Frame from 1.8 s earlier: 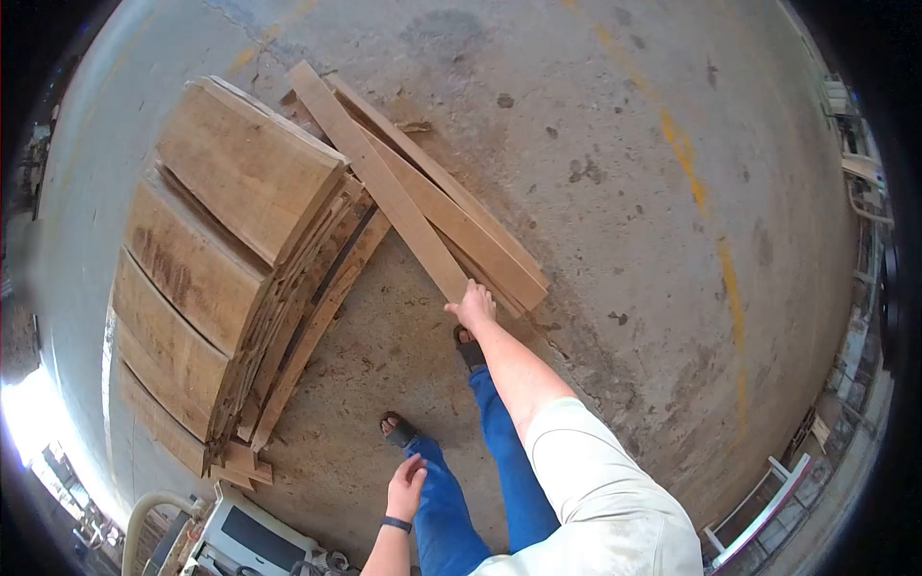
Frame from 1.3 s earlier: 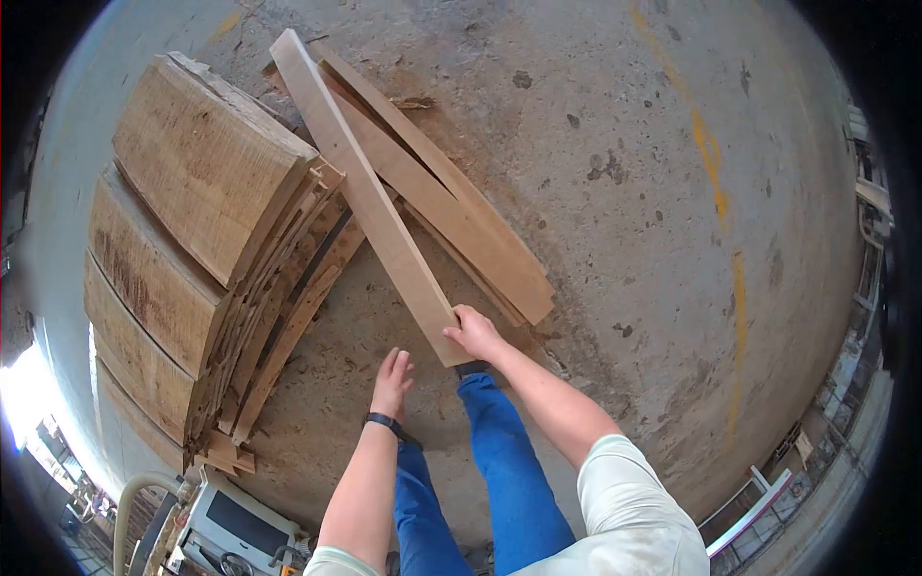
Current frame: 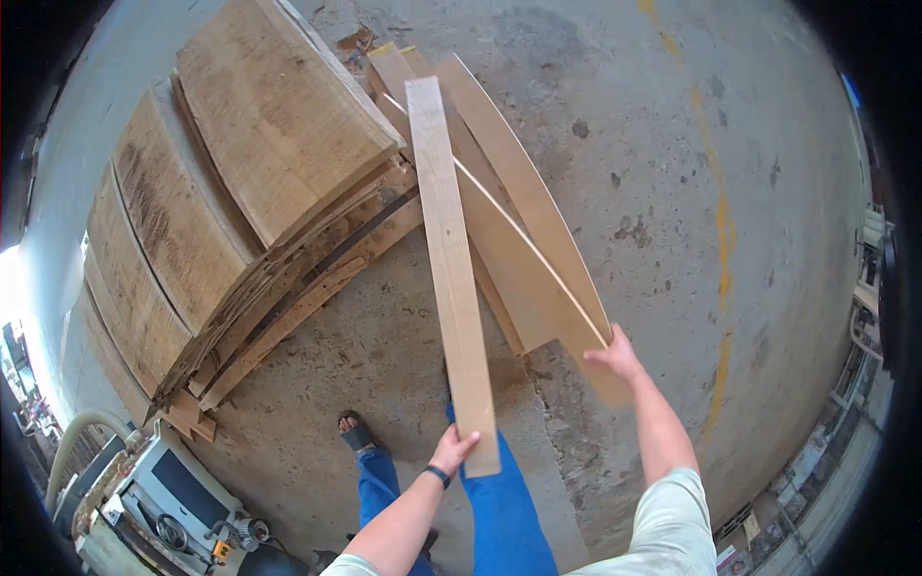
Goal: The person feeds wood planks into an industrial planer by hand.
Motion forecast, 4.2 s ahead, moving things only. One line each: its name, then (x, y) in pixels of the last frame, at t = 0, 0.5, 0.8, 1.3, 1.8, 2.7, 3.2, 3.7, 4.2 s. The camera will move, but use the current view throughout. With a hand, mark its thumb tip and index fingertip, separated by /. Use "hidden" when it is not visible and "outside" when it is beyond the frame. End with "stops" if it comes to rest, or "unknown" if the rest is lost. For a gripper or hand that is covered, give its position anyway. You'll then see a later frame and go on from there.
long wooden plank: (451, 274) (417, 316) (310, 476) hidden hidden outside outside outside outside
long wooden plank: (521, 266) (587, 411) (575, 491) outside hidden outside (167, 557) stops
long wooden plank: (536, 209) (628, 342) (650, 446) outside hidden (139, 550) (135, 526) (139, 519) (140, 519)
left hand: (477, 429)/(473, 421) (392, 477)/(376, 470) unknown
right hand: (585, 357)/(601, 327) (617, 513)/(636, 479) unknown

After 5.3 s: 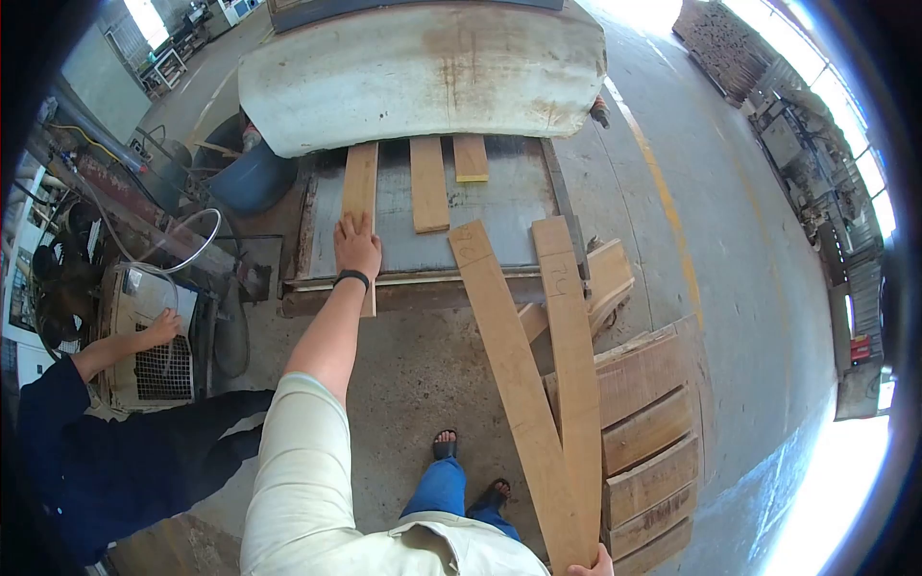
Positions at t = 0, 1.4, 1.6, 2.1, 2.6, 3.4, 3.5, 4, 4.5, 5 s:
long wooden plank: (516, 389) (479, 351) (480, 350) (438, 400) (409, 523) (396, 463) (397, 449) (404, 336) (407, 298) (400, 319)
long wooden plank: (573, 374) (529, 326) (525, 330) (553, 406) (553, 439) (523, 419) (511, 405) (458, 329) (450, 307) (447, 316)
left hand: (373, 236)/(364, 213) (460, 363)/(452, 348) (504, 489)/(505, 482) (428, 510)/(431, 504) outside (401, 544)/(402, 532) (403, 532)/(402, 518) (408, 434)/(411, 429) (416, 392)/(403, 383) (420, 464)/(435, 433)
right hand: (569, 566)/(584, 545) (525, 499)/(543, 487) (532, 481)/(539, 474) (561, 507)/(562, 497) (568, 533)/(569, 520) (546, 519)/(550, 488) (533, 512)/(538, 482) (473, 430)/(480, 405) (457, 410)/(454, 396) (456, 486)/(465, 428)

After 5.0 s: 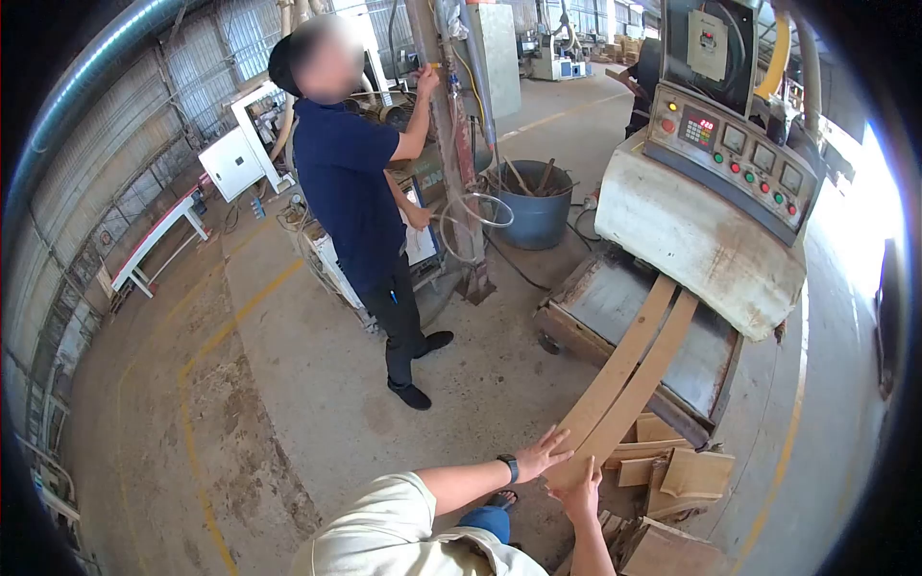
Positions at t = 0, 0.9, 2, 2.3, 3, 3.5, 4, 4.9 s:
long wooden plank: (617, 369) (637, 323) (646, 306) (652, 299) (658, 288) (664, 283) (674, 287) (693, 296)
long wooden plank: (641, 386) (661, 339) (669, 318) (673, 314) (675, 306) (683, 303) stops
left hand: (540, 465)/(573, 451) (603, 418)/(617, 403) (627, 379)/(637, 369) (627, 375)/(645, 357) (635, 353)/(653, 334) (636, 333)/(659, 319) unknown
right hand: (554, 493)/(598, 458) (605, 432)/(622, 404) (629, 390)/(645, 364) (636, 379)/(651, 353) (644, 349)/(657, 334) (650, 369)/(660, 355) (623, 424)/(626, 419) outside

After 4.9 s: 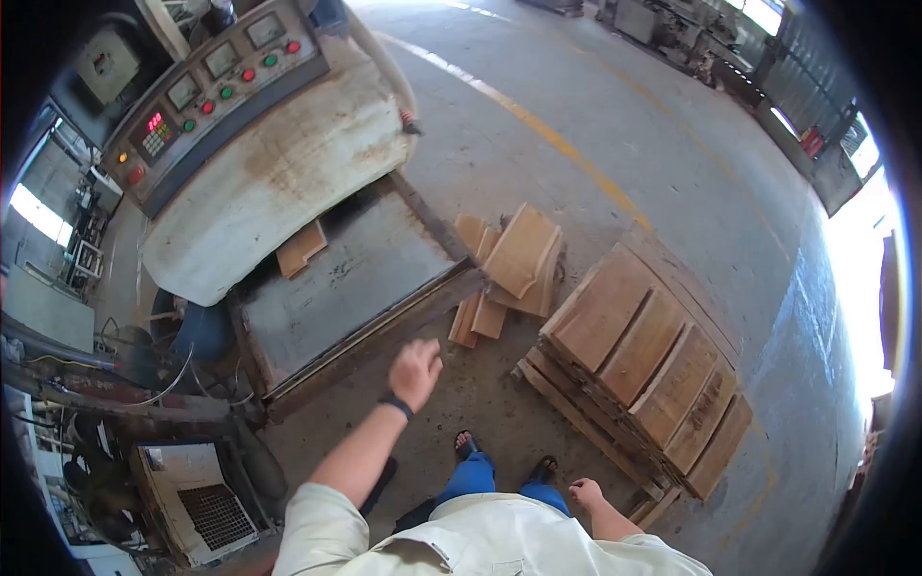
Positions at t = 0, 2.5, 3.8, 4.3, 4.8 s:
long wooden plank: hidden (719, 574) (694, 538) (699, 553) (705, 573)

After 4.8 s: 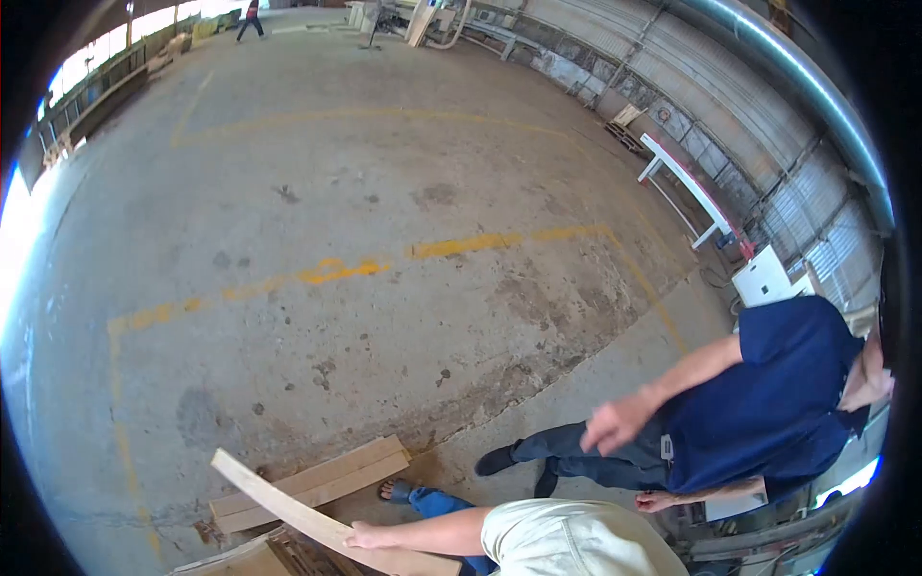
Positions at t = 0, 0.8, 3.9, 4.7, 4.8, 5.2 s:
long wooden plank: (317, 526) outside outside outside outside hidden
long wooden plank: (310, 481) (310, 481) (298, 490) (406, 460) (409, 458) (398, 519)
long wooden plank: hidden hidden (277, 478) (396, 479) (402, 480) (417, 568)
left hand: (400, 575)/(402, 566) outside outside outside outside outside
right hand: (341, 544)/(354, 533) outside (353, 460)/(344, 444) (483, 434)/(469, 405) (482, 418)/(461, 392) (414, 469)/(375, 466)

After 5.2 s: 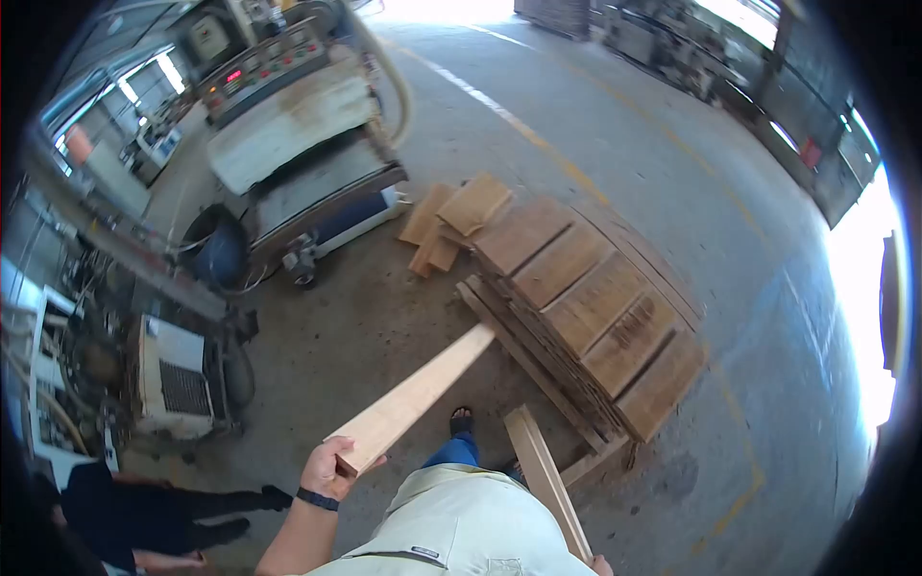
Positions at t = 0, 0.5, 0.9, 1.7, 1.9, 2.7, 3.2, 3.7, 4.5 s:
long wooden plank: (411, 399) (250, 308) (234, 298) (234, 254) (246, 246) (261, 206) (263, 197) stops
long wooden plank: (542, 482) (471, 317) (429, 252) (401, 228) (397, 227) (342, 219) (334, 221) (320, 237) (300, 205)
long wooden plank: (556, 477) (489, 307) (440, 244) (408, 217) (402, 214) (351, 203) (345, 209) (346, 215) (332, 191)
left hand: (351, 442)/(364, 430) (233, 399)/(248, 384) (197, 410)/(218, 403) (282, 370)/(271, 341) (295, 358)/(289, 334) (294, 272)/(292, 254) (351, 280)/(346, 277) (321, 297)/(333, 300) (316, 247)/(301, 239)
right hand: (572, 568)/(593, 559) (538, 455)/(555, 437) (467, 347)/(485, 337) (439, 275)/(455, 270) (436, 281)/(452, 273) (362, 261)/(380, 258) (355, 254)/(367, 262) (363, 255)/(376, 261) (344, 233)/(360, 213)

